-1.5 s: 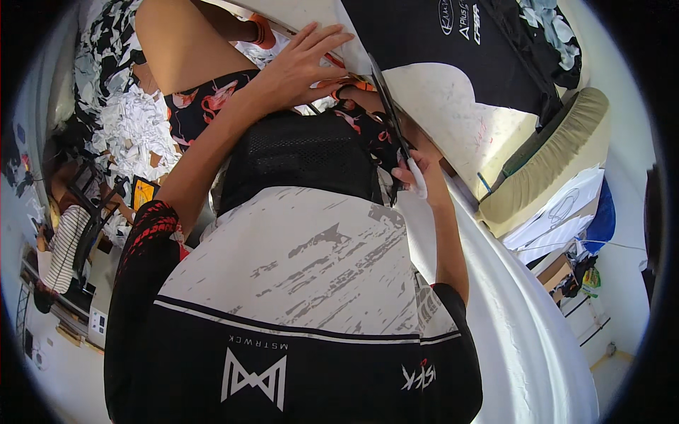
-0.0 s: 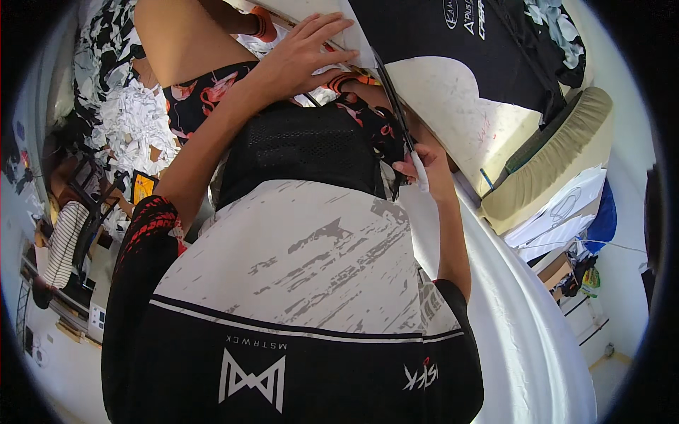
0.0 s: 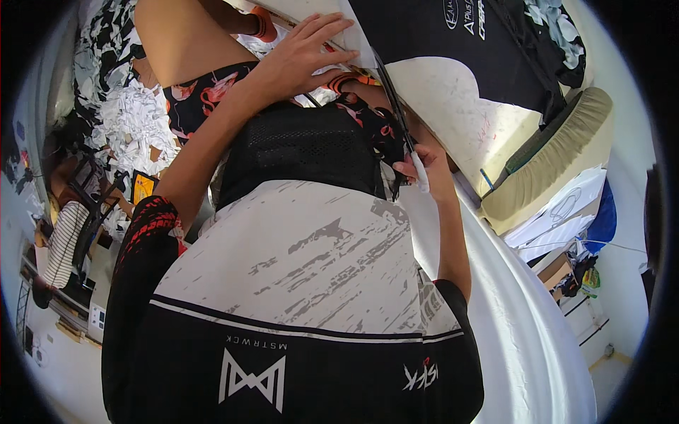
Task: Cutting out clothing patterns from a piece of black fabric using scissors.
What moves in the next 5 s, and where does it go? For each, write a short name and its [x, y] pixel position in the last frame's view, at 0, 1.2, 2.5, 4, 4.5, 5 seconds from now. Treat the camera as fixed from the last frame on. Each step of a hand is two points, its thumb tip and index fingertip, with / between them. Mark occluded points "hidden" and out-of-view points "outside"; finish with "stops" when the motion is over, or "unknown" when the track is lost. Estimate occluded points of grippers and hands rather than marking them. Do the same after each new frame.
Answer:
large scissors with white-wrapped handle: [401, 119] [397, 106] [390, 102] [386, 70] [386, 62] [397, 46]
black fabric panel with white logos: [437, 28] [435, 28] [434, 27] [436, 11] [440, 9] outside
left hand: [335, 67]/[360, 55] [335, 68]/[361, 59] [332, 68]/[356, 57] [346, 72]/[358, 61] [350, 74]/[367, 62] [354, 86]/[369, 75]
right hand: [394, 165]/[408, 166] [387, 150]/[404, 151] [378, 145]/[391, 147] [374, 111]/[388, 115] [374, 101]/[387, 109] [384, 93]/[398, 101]

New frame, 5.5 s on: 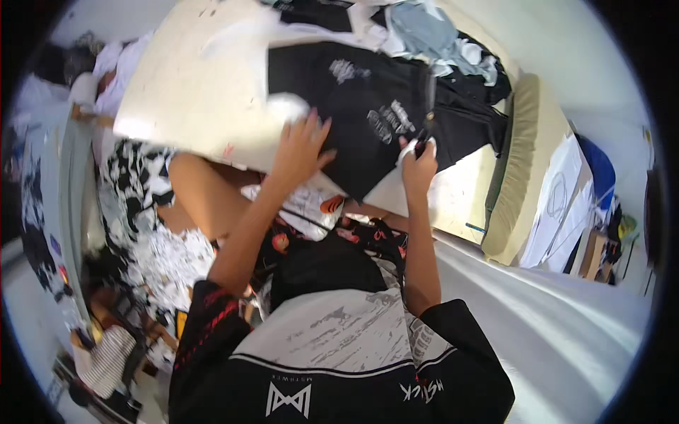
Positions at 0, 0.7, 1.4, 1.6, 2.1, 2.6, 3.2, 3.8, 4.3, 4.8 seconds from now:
large scissors with white-wrapped handle: [429, 119] [450, 85] [438, 174] [435, 199] [396, 225] [392, 224] [392, 220] [390, 218] [392, 224] [395, 212]
black fabric panel with white logos: [355, 106] [380, 122] [376, 109] [381, 114] [379, 111] [379, 115] [381, 116] [378, 120] stops
left hand: [333, 155]/[328, 124] [333, 65]/[324, 39] [328, 107]/[332, 77] [335, 140]/[339, 110] [364, 192]/[375, 170] [365, 198]/[375, 175] stops
right hand: [404, 141]/[416, 147] [440, 117]/[451, 115] [416, 197]/[429, 199] [416, 227]/[425, 235] [386, 249]/[389, 263] [381, 248]/[384, 263] [381, 241]/[383, 255] [374, 241]/[376, 254] [377, 251]/[383, 261] [386, 238]/[390, 250]

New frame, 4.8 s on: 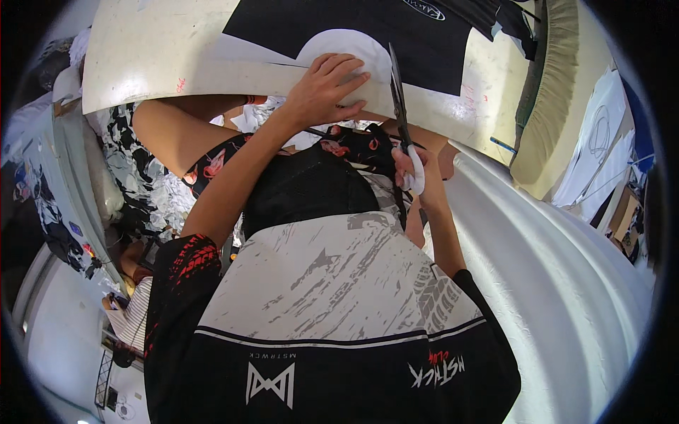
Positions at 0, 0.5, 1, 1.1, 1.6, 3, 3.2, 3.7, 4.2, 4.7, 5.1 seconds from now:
large scissors with white-wrapped handle: [402, 119] [402, 112] [402, 113] [404, 113] [409, 120] [392, 86] [396, 87] [397, 94] [392, 93] [381, 85] [386, 87]
black fabric panel with white logos: [366, 13] [368, 18] [373, 20] [373, 21] [382, 19] [368, 9] [365, 8] [356, 16] [343, 13] stops
left hand: [360, 101]/[369, 78] [359, 99]/[369, 79] [359, 98]/[369, 79] [359, 98]/[368, 79] [362, 83]/[357, 59] [360, 77]/[336, 28] [357, 76]/[332, 28] [343, 79]/[320, 34] [314, 101]/[322, 74] [310, 88]/[318, 70] [307, 87]/[314, 73]
right hand: [392, 151]/[398, 166] [390, 145]/[393, 152] [388, 145]/[390, 152] [390, 147]/[393, 154] [401, 161]/[410, 168] [392, 111]/[404, 129] [395, 119]/[407, 130] [402, 131]/[415, 135] [403, 126]/[409, 132] [392, 126]/[405, 128] [401, 127]/[423, 128]

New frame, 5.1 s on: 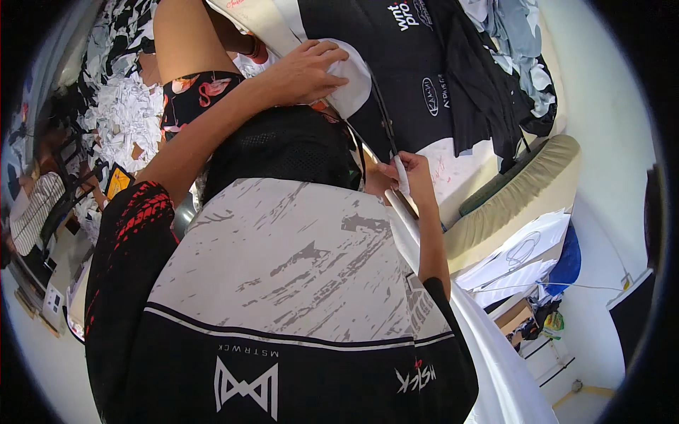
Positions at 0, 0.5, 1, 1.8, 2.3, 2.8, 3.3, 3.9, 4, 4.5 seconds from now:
large scissors with white-wrapped handle: [387, 127] [390, 114] [386, 111] [391, 103] [392, 95] [395, 86] [394, 77] [397, 69] [397, 65] [392, 62]
left hand: [331, 86]/[346, 79] [322, 91]/[335, 84] [321, 92]/[333, 85] [320, 90]/[329, 85] [316, 92]/[323, 86] [315, 94]/[327, 75] [308, 94]/[319, 82] [303, 97]/[315, 85] stops
right hand: [378, 165]/[394, 175] [386, 150]/[395, 159] [379, 150]/[397, 157] [392, 142]/[405, 148] [400, 137]/[417, 136] [415, 126]/[433, 121] [420, 116]/[436, 110] [433, 105]/[447, 92] [432, 102]/[446, 88] [432, 97]/[445, 80]

